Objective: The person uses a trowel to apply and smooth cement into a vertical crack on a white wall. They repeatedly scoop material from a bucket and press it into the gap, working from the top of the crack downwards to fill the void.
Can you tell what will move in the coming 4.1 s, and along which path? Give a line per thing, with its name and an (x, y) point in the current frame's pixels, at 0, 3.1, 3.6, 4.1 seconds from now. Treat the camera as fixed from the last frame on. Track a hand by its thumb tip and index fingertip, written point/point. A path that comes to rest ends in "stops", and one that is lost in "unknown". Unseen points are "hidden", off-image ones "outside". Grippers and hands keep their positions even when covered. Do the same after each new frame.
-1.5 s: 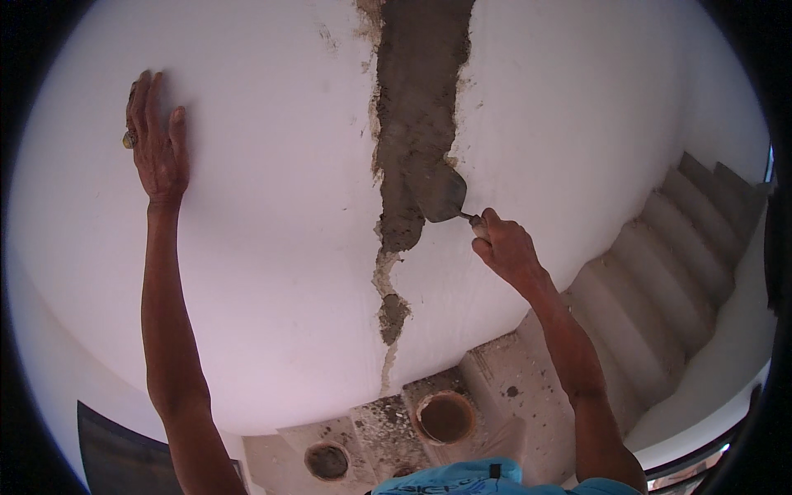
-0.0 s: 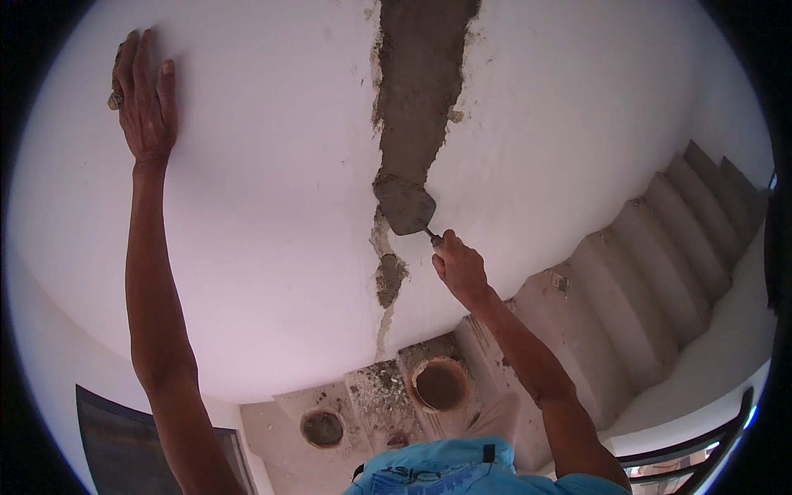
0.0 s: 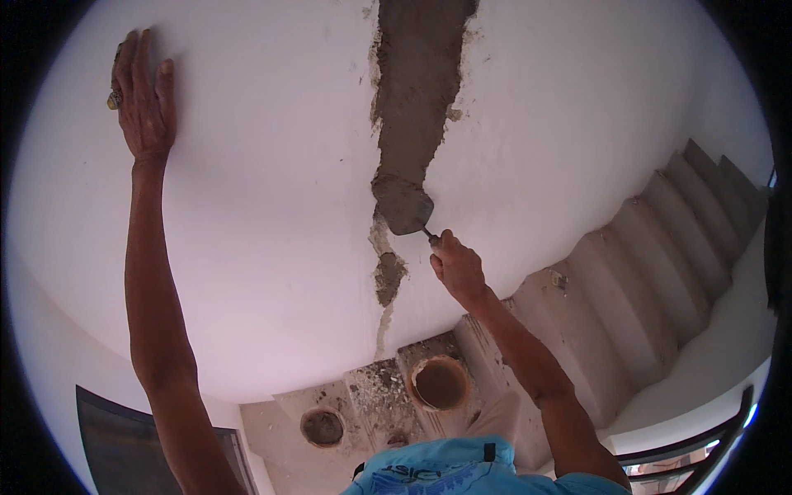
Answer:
metal trowel with wooden handle: (411, 214) (327, 441) (320, 444) (380, 379)
right hand: (432, 256)/(440, 247) (342, 447)/(351, 451) (343, 454)/(347, 452) (403, 407)/(400, 396)

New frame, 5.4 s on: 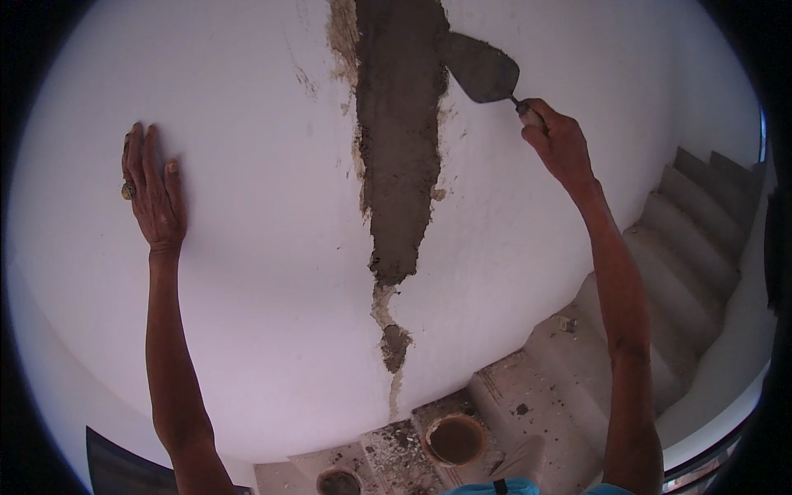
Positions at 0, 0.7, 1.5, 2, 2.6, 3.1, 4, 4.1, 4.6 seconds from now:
metal trowel with wooden handle: (493, 78) (476, 167) (481, 166) (467, 209) (469, 226) (443, 301) (454, 188) (456, 178) (442, 188)
right hand: (527, 129)/(526, 112) (517, 208)/(509, 183) (514, 216)/(510, 188) (508, 246)/(502, 221) (499, 267)/(493, 241) (480, 326)/(475, 302) (500, 208)/(504, 196) (505, 194)/(508, 182) (501, 196)/(502, 179)

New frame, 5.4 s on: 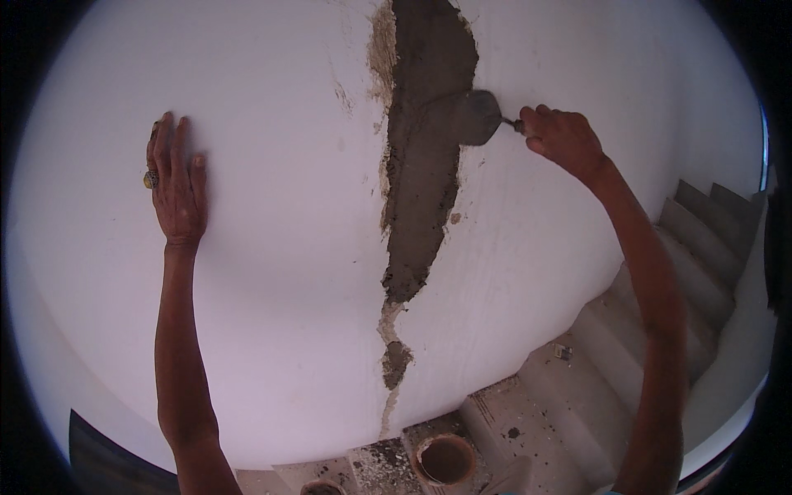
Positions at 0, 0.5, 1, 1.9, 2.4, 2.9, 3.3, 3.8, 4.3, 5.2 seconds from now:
metal trowel with wooden handle: (476, 118) (465, 109) (497, 49) (466, 126) (468, 106) (442, 117) (438, 119) (459, 170) (480, 105) (473, 87)
right hand: (530, 136)/(533, 122) (522, 128)/(524, 114) (536, 82)/(544, 76) (493, 163)/(492, 180) (491, 143)/(488, 162) (459, 157)/(461, 176) (441, 169)/(442, 183) (484, 218)/(495, 208) (520, 138)/(529, 131) (494, 130)/(499, 144)

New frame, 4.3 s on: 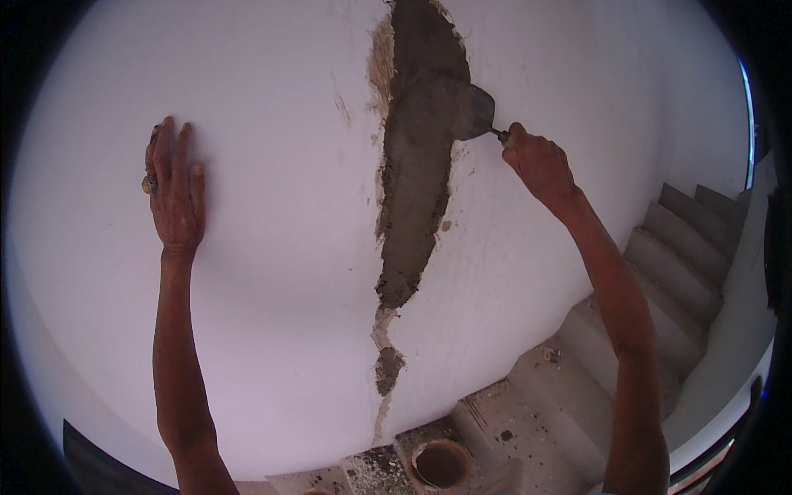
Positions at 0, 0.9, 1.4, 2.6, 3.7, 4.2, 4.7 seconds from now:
metal trowel with wooden handle: (470, 115) (465, 99) (455, 175) (419, 251) (413, 269) (426, 249) (442, 165)
right hand: (508, 147)/(517, 140) (485, 140)/(489, 153) (481, 209)/(484, 229) (441, 281)/(446, 286) (425, 309)/(435, 304) (474, 272)/(478, 263) (496, 153)/(493, 145)

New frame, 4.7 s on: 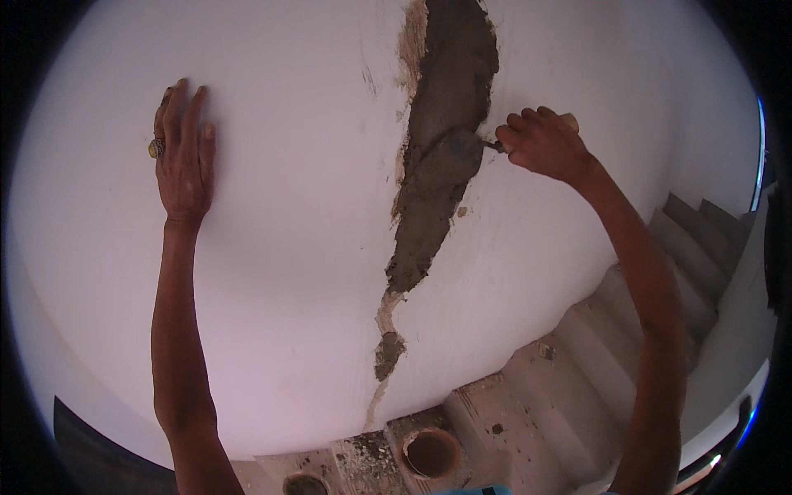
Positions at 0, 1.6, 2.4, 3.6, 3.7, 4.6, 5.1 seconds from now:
metal trowel with wooden handle: (459, 152) (500, 101) (470, 155) (495, 96) (502, 86) (461, 192) (444, 218)
right hand: (514, 145)/(512, 137) (526, 145)/(526, 159) (515, 185)/(523, 178) (534, 124)/(543, 119) (538, 114)/(548, 109) (488, 235)/(494, 234) (467, 252)/(474, 250)

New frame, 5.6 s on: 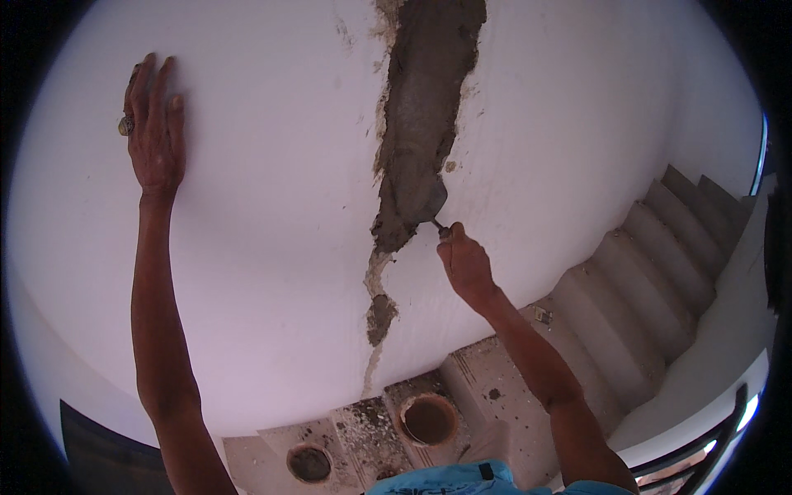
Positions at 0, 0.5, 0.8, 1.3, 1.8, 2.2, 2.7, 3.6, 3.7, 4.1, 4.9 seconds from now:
metal trowel with wooden handle: (424, 203) (422, 241) (421, 170) (419, 231) (414, 265) (431, 206) (425, 243) (398, 241) (395, 247) (387, 292) (398, 286)
right hand: (442, 244)/(452, 239) (445, 279)/(456, 271) (449, 214)/(458, 208) (444, 261)/(453, 255) (444, 297)/(452, 287) (448, 250)/(457, 246) (441, 284)/(444, 288) (414, 290)/(424, 283) (408, 289)/(418, 282) (402, 328)/(412, 323) (406, 327)/(415, 320)

